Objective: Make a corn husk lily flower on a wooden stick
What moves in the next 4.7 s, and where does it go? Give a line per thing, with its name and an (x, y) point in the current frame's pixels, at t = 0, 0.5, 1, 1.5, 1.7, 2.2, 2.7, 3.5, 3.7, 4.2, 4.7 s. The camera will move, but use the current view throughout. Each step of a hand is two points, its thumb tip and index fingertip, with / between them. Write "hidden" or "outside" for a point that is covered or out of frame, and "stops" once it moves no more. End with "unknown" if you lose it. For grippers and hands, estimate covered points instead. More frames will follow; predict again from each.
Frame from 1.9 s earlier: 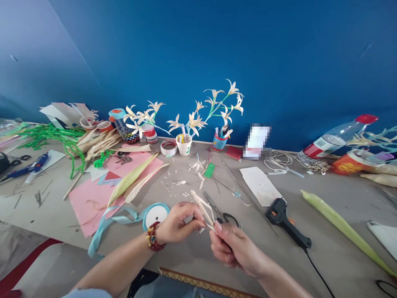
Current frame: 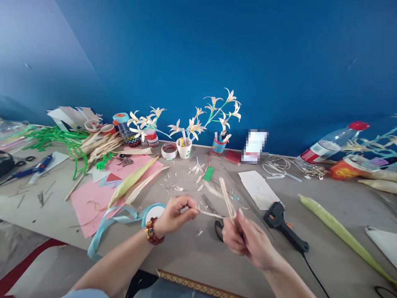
pale corn husk strip: (211, 214) (209, 206) (214, 224) (221, 199) (215, 193) (212, 194) (198, 198) (180, 183) (179, 184) (191, 198) (182, 189)
long wooden stick: (230, 210) (201, 220) (226, 221) (250, 192) (244, 195) (237, 209) stops
black-handled scissors: (216, 217) (216, 217) (216, 217) (216, 217) (216, 217) (216, 217) (217, 225) (225, 213) (212, 212) (217, 205) (208, 217)
left hand: (196, 210)/(193, 214) (203, 227)/(202, 231) (198, 215)/(195, 221) (195, 207)/(192, 212) (192, 202)/(190, 208) (197, 209)/(196, 213) (199, 215)/(197, 215) (182, 191)/(179, 196) (182, 190)/(180, 196) (198, 207)/(196, 212) (188, 194)/(190, 198)
right hand: (237, 211)/(239, 241) (209, 222)/(217, 247) (232, 226)/(243, 252) (258, 191)/(246, 208) (246, 208)/(241, 202) (217, 213)/(215, 210) (205, 218)/(210, 225) (225, 224)/(222, 221) (205, 221)/(210, 218) (203, 216)/(213, 212) (206, 227)/(208, 225)

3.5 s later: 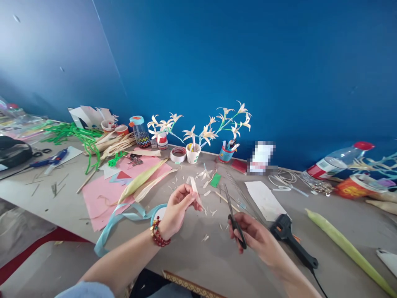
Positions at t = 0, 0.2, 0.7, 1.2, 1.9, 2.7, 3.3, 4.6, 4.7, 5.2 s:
pale corn husk strip: (194, 185) (192, 185) (202, 200) (194, 190) (192, 190) (197, 195) (205, 205) (220, 206) (220, 204) (218, 199)
black-handled scissors: (233, 219) (220, 217) (225, 212) (216, 223) (214, 227) (232, 216) (238, 216) (223, 231) (222, 228) (220, 226)
left hand: (196, 192)/(192, 197) (195, 191)/(192, 197) (210, 209)/(206, 214) (200, 196)/(201, 200) (200, 196)/(199, 202) (205, 203)/(204, 206) (214, 213)/(215, 218) (221, 208)/(215, 212) (221, 207)/(215, 211) (220, 202)/(215, 206)
right hand: (236, 228)/(231, 226) (216, 223)/(220, 221) (214, 218)/(223, 216) (218, 229)/(217, 229) (213, 233)/(219, 236) (216, 226)/(220, 217) (223, 222)/(230, 216) (231, 239)/(224, 246) (228, 237)/(224, 244) (221, 230)/(226, 238)

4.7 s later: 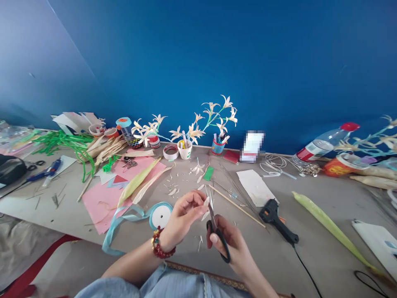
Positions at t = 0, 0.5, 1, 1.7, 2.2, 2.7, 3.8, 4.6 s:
pale corn husk strip: (206, 204) (205, 199) (205, 199) (202, 203) (200, 207) (200, 207) (212, 211) (205, 190)
black-handled scissors: (213, 220) (211, 215) (213, 215) (215, 219) (224, 210) (215, 216) (237, 207) (220, 209)
left hand: (207, 207)/(202, 211) (206, 201)/(202, 205) (206, 201)/(202, 205) (205, 203)/(197, 205) (206, 206)/(197, 208) (206, 204)/(201, 206) (196, 194)/(200, 194) (204, 199)/(202, 207)
right hand: (212, 234)/(212, 236) (207, 228)/(214, 230) (211, 225)/(217, 231) (215, 231)/(225, 235) (216, 223)/(224, 223) (214, 231)/(223, 230) (217, 214)/(225, 209) (210, 220)/(213, 220)

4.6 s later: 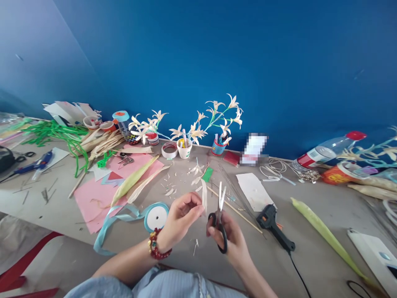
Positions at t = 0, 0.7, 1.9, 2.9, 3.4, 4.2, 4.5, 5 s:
pale corn husk strip: (205, 195) (205, 193) (202, 198) (211, 201) (217, 207) (226, 208) (222, 206) (221, 207)
black-handled scissors: (219, 215) (210, 224) (211, 226) (213, 227) (213, 226) (215, 229) stops
left hand: (203, 205)/(201, 213) (204, 205)/(201, 214) (201, 206)/(199, 213) (201, 209)/(199, 214) (197, 204)/(193, 206) (199, 200)/(195, 201) stops
right hand: (208, 226)/(211, 226) (207, 235)/(215, 238) (207, 239)/(218, 242) (212, 242)/(219, 241) (211, 239)/(222, 240) (213, 244)/(225, 244) (215, 245)/(226, 244) (216, 247)/(228, 244)

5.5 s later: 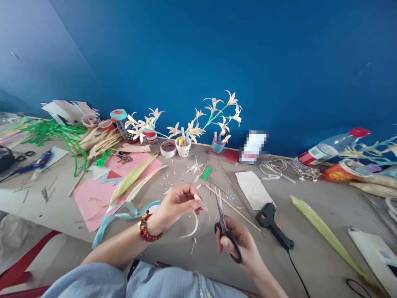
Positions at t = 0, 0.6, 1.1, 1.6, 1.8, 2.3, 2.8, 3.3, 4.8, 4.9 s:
pale corn husk strip: (196, 223) (209, 208) (207, 210) (201, 204) (202, 203) (201, 203) (201, 203) (201, 202) (204, 208) (204, 208)
black-handled scissors: (223, 225) (235, 211) (233, 211) (212, 227) (211, 227) (211, 226) (212, 228) stops
left hand: (203, 202)/(198, 202) (208, 210)/(206, 214) (208, 212)/(205, 216) (202, 205)/(198, 208) (202, 205)/(199, 208) (202, 206)/(199, 209) (201, 205)/(198, 208) (201, 205)/(198, 207) (206, 210)/(202, 214) (205, 211)/(203, 215)
right hand: (219, 237)/(221, 240) (216, 216)/(222, 211) (212, 215)/(219, 212) (207, 241)/(214, 241) (206, 240)/(214, 240) (204, 240)/(216, 240) (208, 241)/(216, 242) stops

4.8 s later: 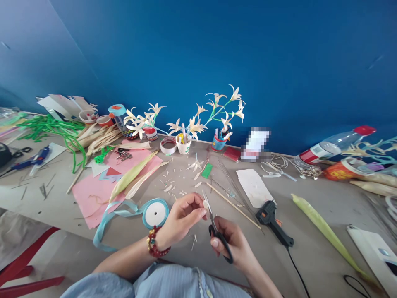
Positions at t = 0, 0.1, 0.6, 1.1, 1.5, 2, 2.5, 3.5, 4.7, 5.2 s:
pale corn husk strip: (205, 206) (205, 206) (206, 208) (206, 208) (205, 209) (206, 214) (205, 224) (205, 203) stops
black-handled scissors: (215, 227) (215, 227) (215, 228) (215, 228) (216, 228) (226, 218) (228, 209) (216, 225) stops
left hand: (207, 209)/(203, 213) (207, 209)/(204, 213) (210, 211)/(205, 215) (209, 212)/(205, 214) (208, 210)/(204, 215) (208, 213)/(204, 217) (204, 221)/(206, 221) (208, 207)/(203, 211) (210, 208)/(204, 213) (209, 210)/(202, 213)
right hand: (212, 240)/(217, 239) (212, 240)/(218, 239) (214, 243)/(219, 242) (214, 242)/(220, 241) (215, 242)/(223, 240) (215, 231)/(222, 230) (211, 220)/(218, 212) (213, 238)/(218, 237) (215, 241)/(222, 239) (216, 242)/(224, 239)

